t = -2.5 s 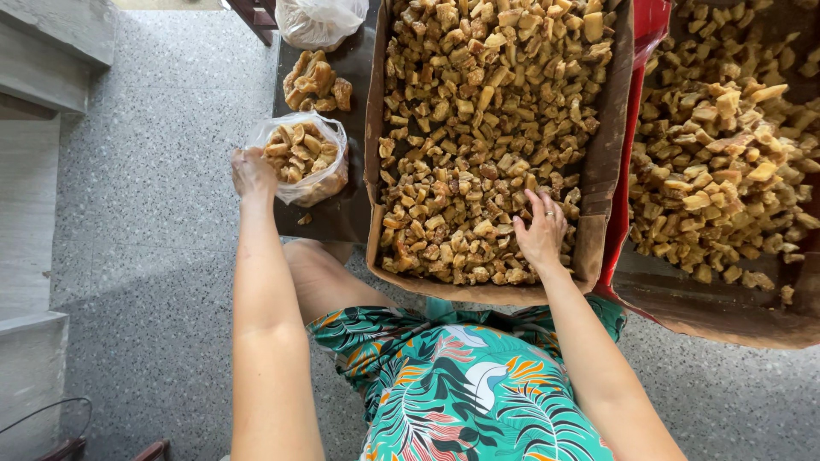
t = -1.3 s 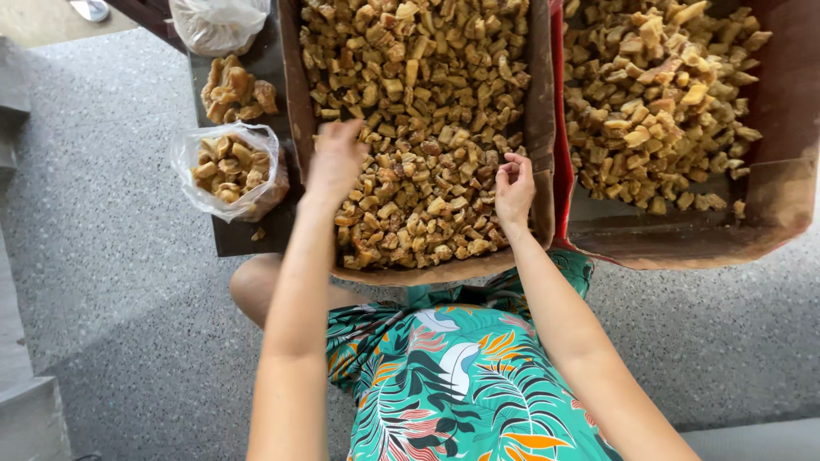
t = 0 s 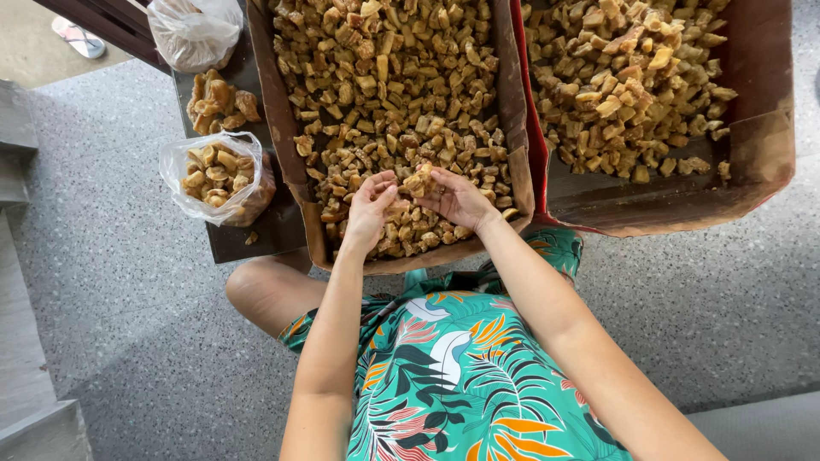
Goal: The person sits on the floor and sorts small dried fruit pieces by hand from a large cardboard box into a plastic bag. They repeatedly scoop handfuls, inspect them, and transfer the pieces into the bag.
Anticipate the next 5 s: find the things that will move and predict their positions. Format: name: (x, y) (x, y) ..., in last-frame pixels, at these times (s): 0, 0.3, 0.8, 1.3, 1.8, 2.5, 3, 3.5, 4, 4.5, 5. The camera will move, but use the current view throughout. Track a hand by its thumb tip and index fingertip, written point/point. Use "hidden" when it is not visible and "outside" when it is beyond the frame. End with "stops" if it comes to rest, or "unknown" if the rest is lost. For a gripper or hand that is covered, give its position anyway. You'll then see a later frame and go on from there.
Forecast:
handful of dried fruit pieces: (419, 182) (434, 182) (432, 185) (424, 182) (430, 192) (446, 184) (422, 190) (427, 184) (435, 198) (443, 190) (443, 188)
left hand: (395, 185)/(393, 171) (417, 176)/(421, 159) (416, 184)/(406, 164) (415, 183)/(411, 170) (418, 195)/(416, 174) (404, 182)/(412, 171) (403, 180)/(411, 168) (406, 182)/(405, 173) (415, 179)/(417, 175) (420, 177)/(422, 171) (416, 180)/(424, 163)
right hand: (436, 171)/(421, 168) (442, 166)/(426, 171) (442, 167)/(427, 168) (428, 181)/(420, 175) (434, 174)/(420, 171) (451, 162)/(452, 166) (425, 183)/(414, 178) (428, 179)/(421, 178) (430, 181)/(426, 191) (451, 158)/(429, 160) (454, 157)/(436, 161)

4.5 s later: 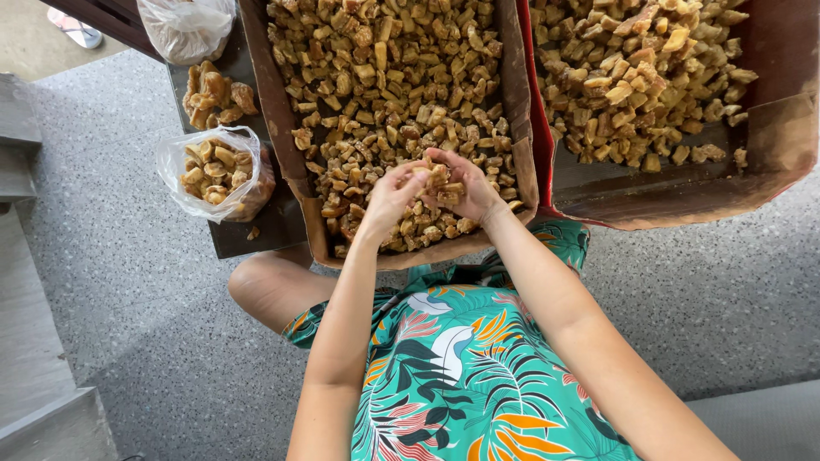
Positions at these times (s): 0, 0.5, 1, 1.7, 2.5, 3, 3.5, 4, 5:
handful of dried fruit pieces: (443, 186) (444, 183) (440, 189) (582, 89) hidden hidden hidden hidden hidden
dried fruit piece: hidden hidden hidden hidden (397, 168) (388, 188) (277, 189) hidden hidden
handful of dried fruit pieces: hidden hidden hidden hidden hidden hidden hidden (460, 163) (428, 175)
left hand: (420, 173)/(422, 166) (415, 176)/(423, 158) (420, 186)/(420, 146) (372, 200)/(358, 179) (395, 177)/(393, 162) (374, 173)/(399, 181) (281, 195)/(269, 184) (196, 185)/(178, 171) (416, 177)/(412, 161)
right hand: (452, 153)/(429, 154) (455, 151)/(436, 155) (451, 153)/(423, 160) (616, 56)/(602, 55) (416, 154)/(418, 121) (422, 168)/(429, 141) (443, 174)/(447, 153) (447, 165)/(452, 150) (447, 154)/(425, 162)

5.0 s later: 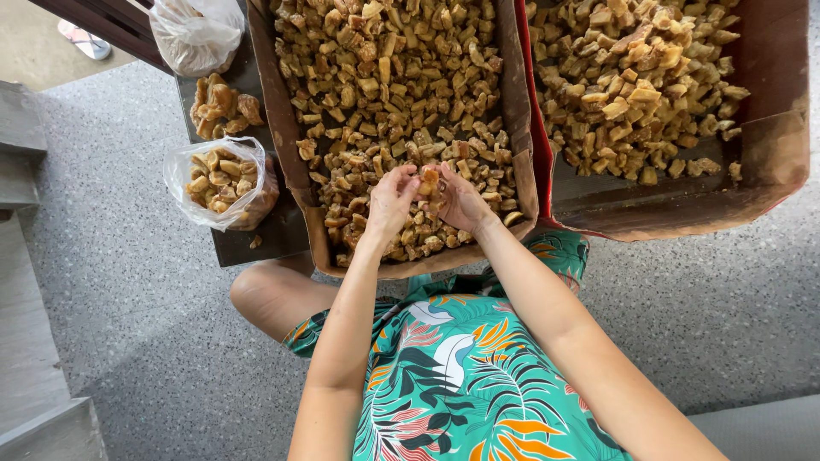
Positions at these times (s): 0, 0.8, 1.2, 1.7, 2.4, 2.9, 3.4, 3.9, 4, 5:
handful of dried fruit pieces: (430, 182) (433, 187) (437, 181) (457, 178) (444, 189) (457, 190) (448, 186) (445, 189) (449, 186) (452, 188)
left hand: (418, 184)/(415, 168) (392, 202)/(407, 195) (362, 213)/(335, 186) (378, 220)/(366, 200) (423, 174)/(432, 158) (411, 199)/(401, 177) (366, 200)/(369, 183) (404, 176)/(412, 160) (398, 183)/(405, 168) (438, 171)/(441, 165)
right hand: (449, 162)/(427, 169) (455, 158)/(436, 170) (464, 154)/(441, 160) (476, 153)/(455, 156) (468, 155)/(438, 159) (457, 165)/(447, 150) (456, 162)/(434, 152) (463, 156)/(437, 155) (467, 154)/(443, 153) (474, 150)/(434, 153)

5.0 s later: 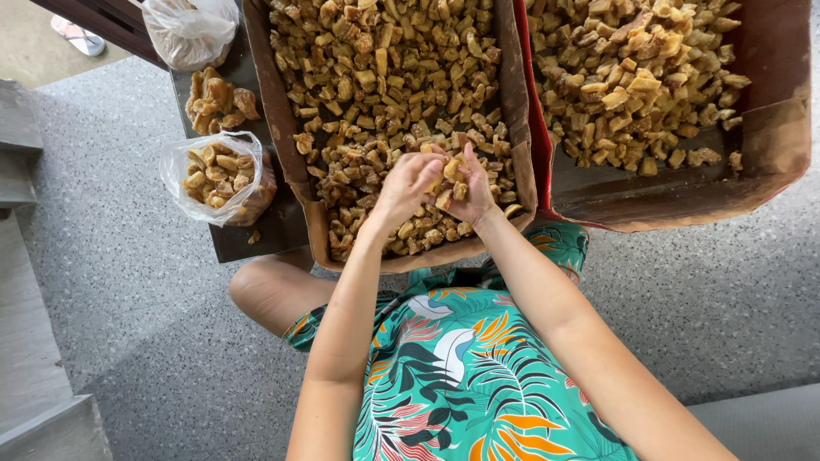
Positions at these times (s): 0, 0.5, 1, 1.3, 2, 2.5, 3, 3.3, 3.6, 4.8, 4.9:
heap of dried fruit pieces: (632, 76) (632, 76) (632, 76) (632, 76) (632, 76) (632, 76) (632, 76) (632, 76) (632, 76) (625, 28) (636, 20)
left hand: (435, 163)/(438, 157) (396, 160)/(405, 153) (396, 233)/(401, 217) (382, 209)/(385, 198) (393, 184)/(392, 174) (398, 170)/(399, 152) (401, 183)/(389, 156) (410, 183)/(398, 150) (410, 191)/(400, 161) (425, 237)/(406, 196) (425, 236)/(406, 197)
right hand: (472, 142)/(431, 145) (471, 144)/(434, 144) (481, 140)/(447, 136) (479, 139)/(444, 136) (476, 139)/(442, 137) (454, 152)/(425, 152) (457, 150)/(427, 149) (457, 151)/(424, 153) (444, 166)/(430, 154) (584, 79)/(661, 24) (595, 58)/outside

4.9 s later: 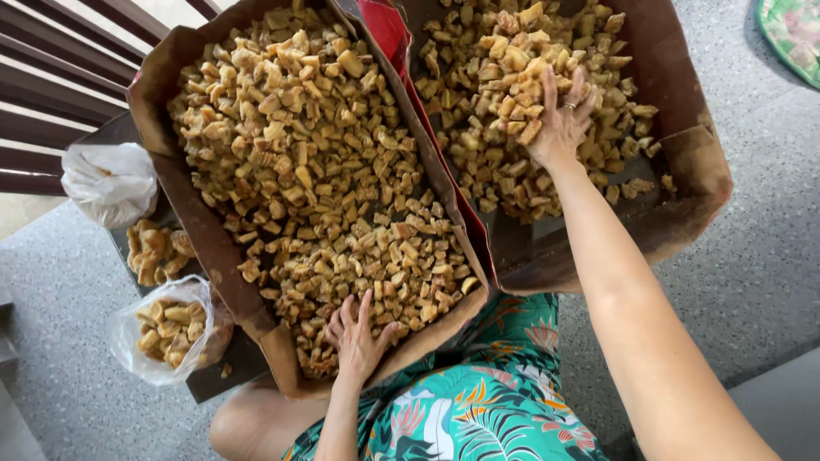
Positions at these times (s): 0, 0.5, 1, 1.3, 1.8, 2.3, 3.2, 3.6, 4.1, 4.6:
handful of dried fruit pieces: hidden hidden hidden hidden hidden (413, 255) (419, 248) (408, 268) (405, 263) (399, 274)
heap of dried fruit pieces: (538, 100) (528, 84) (505, 98) (515, 135) (549, 196) stops
left hand: (395, 326)/(368, 292) (397, 329)/(371, 293) (392, 331)/(365, 300) (388, 325)/(358, 297) (352, 308)/(341, 299) (373, 256)/(371, 232) (349, 291)/(352, 274) (377, 277)/(378, 256) (400, 283)/(388, 263) (366, 284)/(364, 260)
right hand: (518, 122)/(552, 65) (494, 66)/(469, 4) (475, 138)/(499, 107) (480, 207)/(494, 167) (408, 231)/(400, 225) (419, 234)/(403, 244) (431, 222)/(401, 227) (414, 236)/(384, 245) (400, 255)/(386, 233) (399, 246)/(378, 255)

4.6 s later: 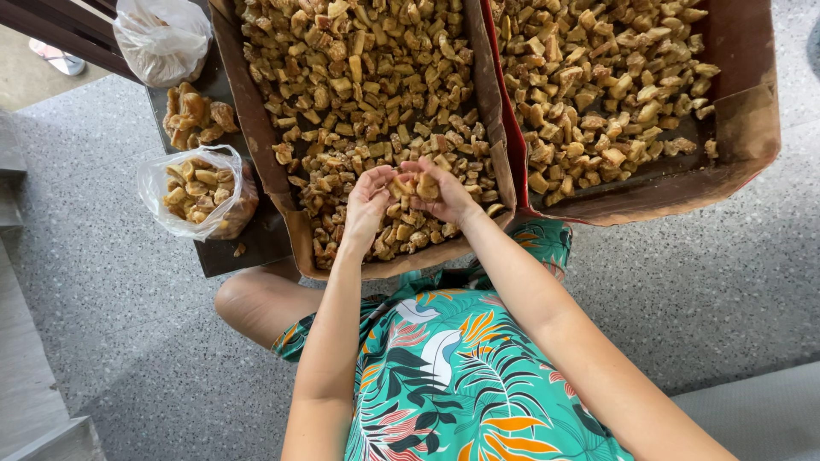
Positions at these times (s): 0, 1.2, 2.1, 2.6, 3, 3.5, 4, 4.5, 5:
handful of dried fruit pieces: (420, 187) (427, 175) (440, 167) (431, 173) (434, 171) (451, 164) (440, 168) (443, 176) (434, 173)
left hand: (387, 191)/(388, 168) (401, 182)/(405, 166) (372, 224)/(365, 207) (403, 187)/(408, 171) (390, 176)/(394, 154) (415, 222)/(413, 200) (396, 233)/(394, 218) (432, 163)/(438, 159) (401, 159)/(417, 151)
right hand: (426, 156)/(402, 166) (445, 149)/(413, 146) (458, 145)/(438, 138) (453, 145)/(415, 147) (458, 144)/(424, 144) (472, 137)/(449, 133) (461, 139)/(435, 134) (455, 143)/(423, 143) (455, 140)/(424, 140)

